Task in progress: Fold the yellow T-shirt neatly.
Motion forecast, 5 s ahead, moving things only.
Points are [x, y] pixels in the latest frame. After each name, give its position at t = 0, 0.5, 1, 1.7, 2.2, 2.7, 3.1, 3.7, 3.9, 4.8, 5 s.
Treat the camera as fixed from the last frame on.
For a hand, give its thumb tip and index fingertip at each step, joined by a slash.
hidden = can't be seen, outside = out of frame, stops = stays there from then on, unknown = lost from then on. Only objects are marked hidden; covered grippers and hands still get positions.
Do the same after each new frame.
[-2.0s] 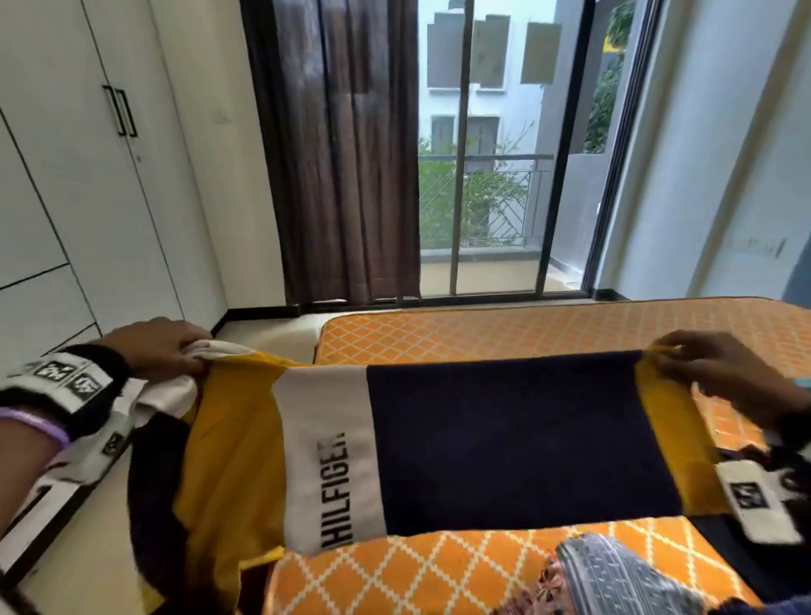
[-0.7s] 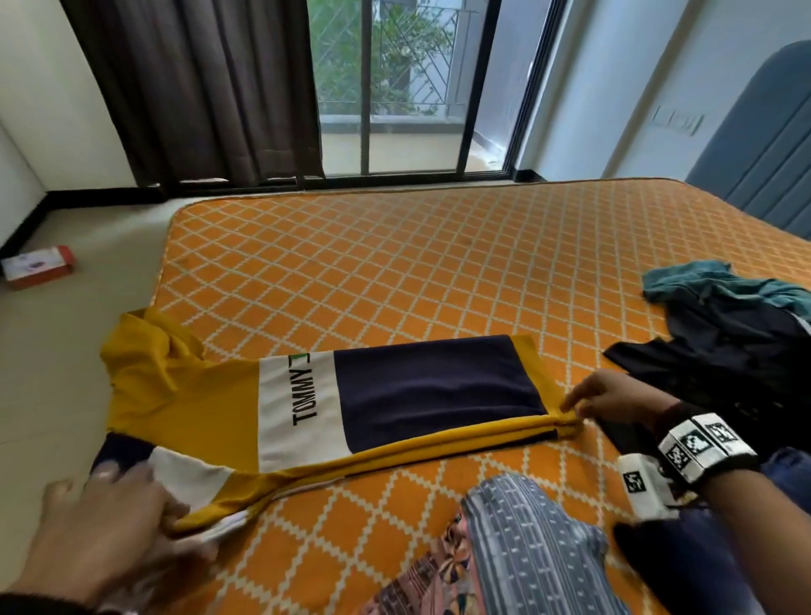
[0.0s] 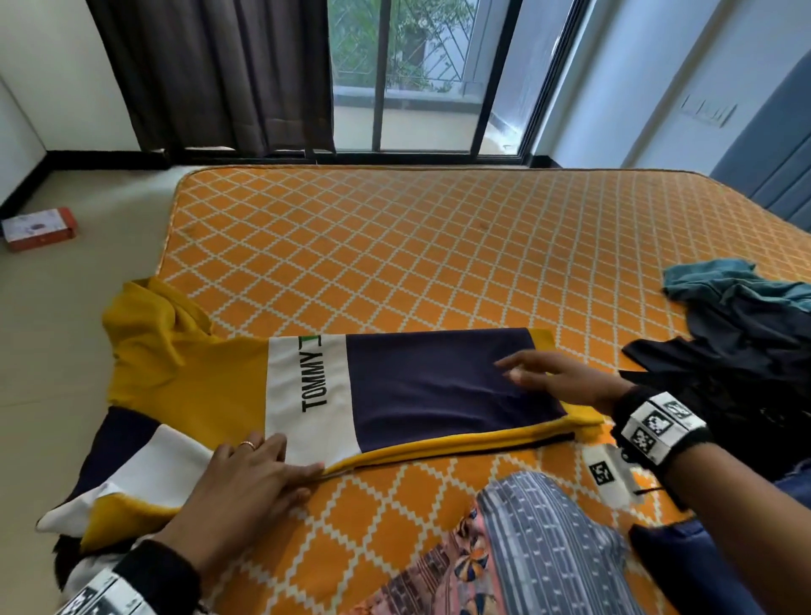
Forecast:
yellow, white and navy hooded T-shirt: [323, 403] [322, 402] [295, 412] [296, 413] [263, 421] [233, 414] [325, 404] [346, 405] [348, 403] [347, 398] [353, 397]
left hand: [315, 473]/[331, 443] [304, 501]/[323, 446] [147, 457]/[153, 438] [108, 479]/[88, 486] [21, 428]/[8, 401] [50, 398]/[90, 360] [138, 446]/[160, 401] [166, 415]/[175, 377] [124, 422]/[149, 390] [290, 427]/[242, 366] [276, 443]/[249, 378]
right hand: [508, 374]/[494, 364] [506, 427]/[498, 372] [430, 378]/[449, 353] [213, 446]/[235, 447] [93, 410]/[114, 416] [237, 280]/[236, 264] [460, 334]/[439, 337] [545, 373]/[531, 373] [547, 357]/[537, 364] [373, 384]/[383, 350] [384, 398]/[397, 358]

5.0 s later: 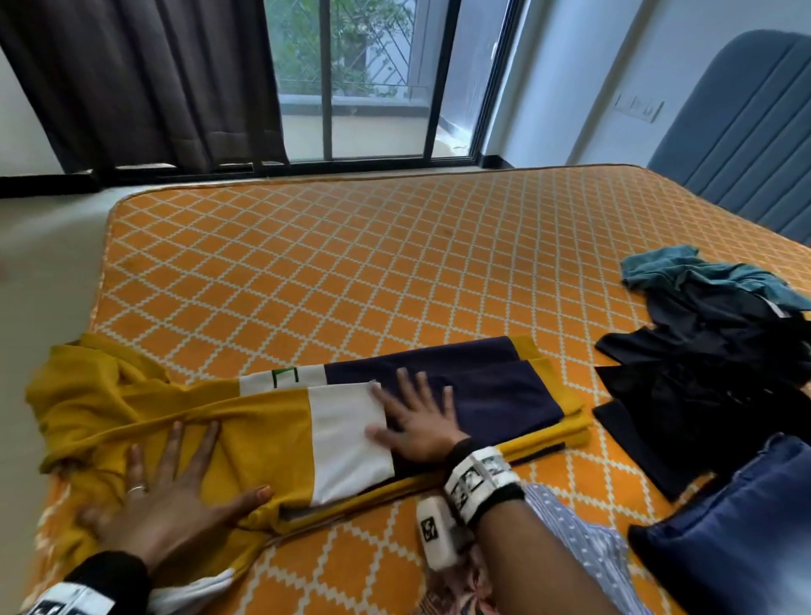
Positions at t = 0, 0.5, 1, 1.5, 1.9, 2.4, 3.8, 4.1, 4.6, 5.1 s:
yellow, white and navy hooded T-shirt: [336, 434] [333, 439] [321, 429] [297, 463] [232, 545] [285, 487] [314, 438] [344, 427] [337, 435] [342, 434]
left hand: [255, 502]/[216, 428] [252, 500]/[204, 425] [73, 535]/[23, 569] outside outside/[4, 606] outside/[79, 512] [92, 428]/[97, 418] [138, 397]/[154, 393] [305, 464]/[289, 414] [321, 483]/[289, 410]
right hand: [370, 430]/[378, 384] [480, 378]/[528, 368] [297, 469]/[318, 413] [326, 460]/[355, 425] outside [100, 571]/[71, 568] [497, 329]/[496, 341] [524, 358]/[515, 364] [540, 374]/[544, 380] [468, 361]/[480, 338]

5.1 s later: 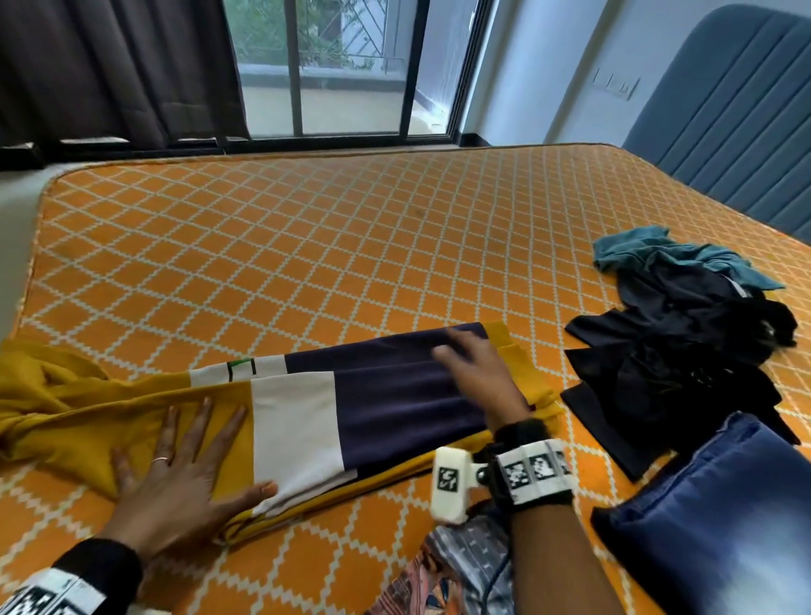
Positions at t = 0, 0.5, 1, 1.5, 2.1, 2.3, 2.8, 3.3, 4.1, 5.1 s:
yellow, white and navy hooded T-shirt: [298, 429] [297, 435] [299, 430] [302, 423] [303, 424] [302, 426] [303, 432] [298, 432] [311, 461] [301, 485]
left hand: [272, 484]/[240, 405] [266, 499]/[235, 409] [292, 512]/[285, 466] [296, 487]/[300, 444] [311, 502]/[312, 437] [286, 487]/[283, 424] [59, 435]/[57, 461] outside outside outside
right hand: [433, 348]/[447, 324] [474, 369]/[512, 349] [520, 370]/[534, 374] [512, 365]/[527, 374] [528, 367]/[540, 371] [490, 354]/[512, 333] [426, 349]/[467, 330] [109, 603]/[152, 526] [157, 609]/[110, 579] outside/[42, 538]

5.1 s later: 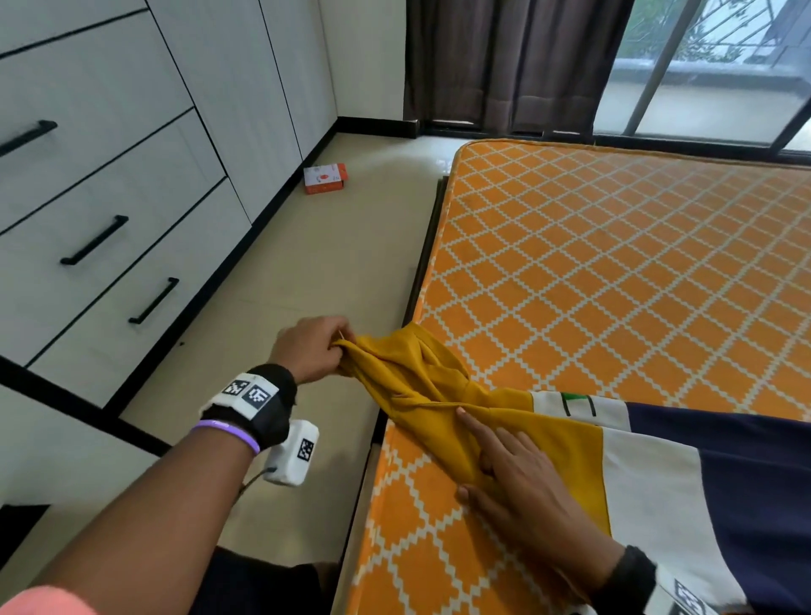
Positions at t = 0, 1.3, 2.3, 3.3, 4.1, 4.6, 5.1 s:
yellow, white and navy hooded T-shirt: [640, 495] [540, 499] [487, 458] [491, 458] [501, 453] [510, 455] [505, 462]
left hand: [337, 345]/[354, 342] [265, 292]/[252, 271] [256, 259]/[281, 241] [291, 244]/[287, 232] [322, 281]/[327, 252] [349, 254]/[344, 221] [370, 254]/[346, 217]
right hand: [453, 484]/[461, 406] [371, 270]/[365, 288] [353, 186]/[346, 166] [328, 270]/[349, 176] [366, 214]/[352, 195] [370, 248]/[352, 195] [348, 254]/[312, 189]

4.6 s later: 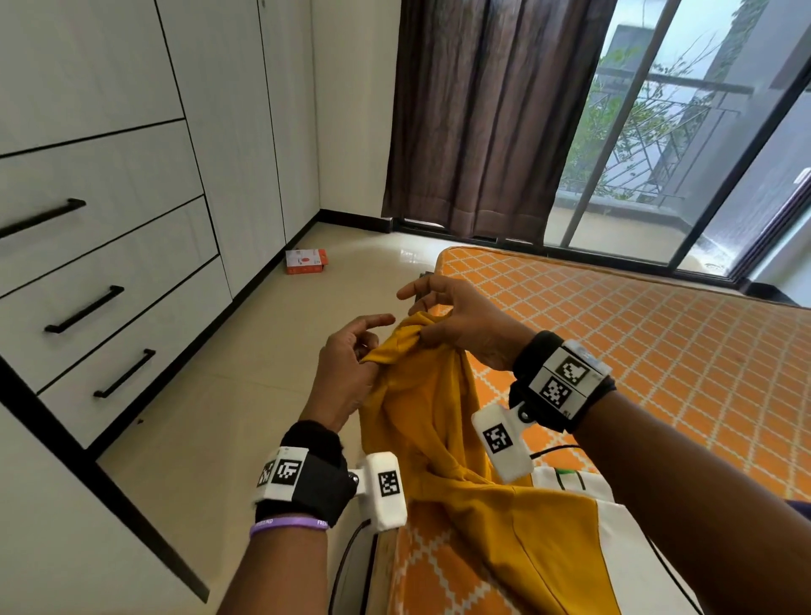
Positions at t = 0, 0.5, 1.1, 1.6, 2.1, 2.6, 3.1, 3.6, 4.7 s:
yellow, white and navy hooded T-shirt: [539, 520] [540, 524] [543, 545] [619, 553] [613, 566] [616, 564] [597, 539] [605, 534] [617, 565]
left hand: [392, 342]/[388, 315] [411, 343]/[394, 312] [357, 320]/[370, 309] [320, 347]/[324, 340] [281, 383]/[279, 392] [302, 362]/[320, 366] [361, 366]/[351, 362] [336, 358]/[345, 360] [290, 398]/[313, 381]
right hand: [415, 339]/[402, 297] [407, 344]/[379, 292] [441, 353]/[450, 330] [443, 473]/[442, 457] [405, 496]/[421, 463] [370, 443]/[377, 423] [398, 365]/[396, 362] [419, 368]/[413, 365] [404, 496]/[408, 437]

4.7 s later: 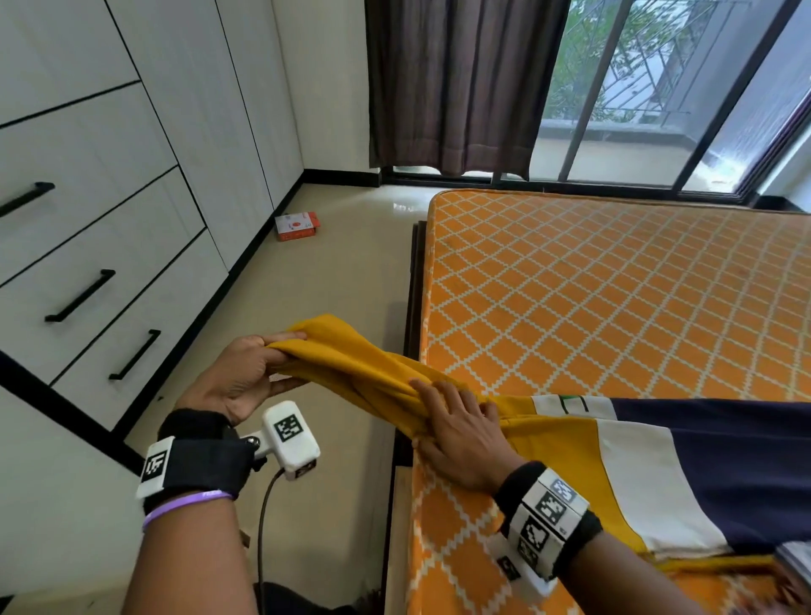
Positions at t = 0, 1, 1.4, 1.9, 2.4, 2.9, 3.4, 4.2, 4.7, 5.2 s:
yellow, white and navy hooded T-shirt: [621, 476] [684, 477] [668, 462] [741, 467] [724, 479] [726, 479] [633, 450] [649, 444] [634, 443] [621, 428]
left hand: [291, 357]/[312, 338] [448, 279]/[456, 261] [606, 320]/[629, 342] [683, 529]/[646, 443] [645, 472]/[601, 418] [621, 448]/[598, 442] [514, 402]/[507, 394] [566, 380]/[572, 388] [599, 465]/[537, 430] [580, 423]/[538, 366]
right hand: [414, 436]/[413, 382] [525, 426]/[535, 353] [674, 431]/[648, 420] outside outside [759, 390]/[737, 383] [579, 402]/[547, 388] [609, 441]/[596, 417] [622, 422]/[630, 394] [615, 402]/[563, 404]

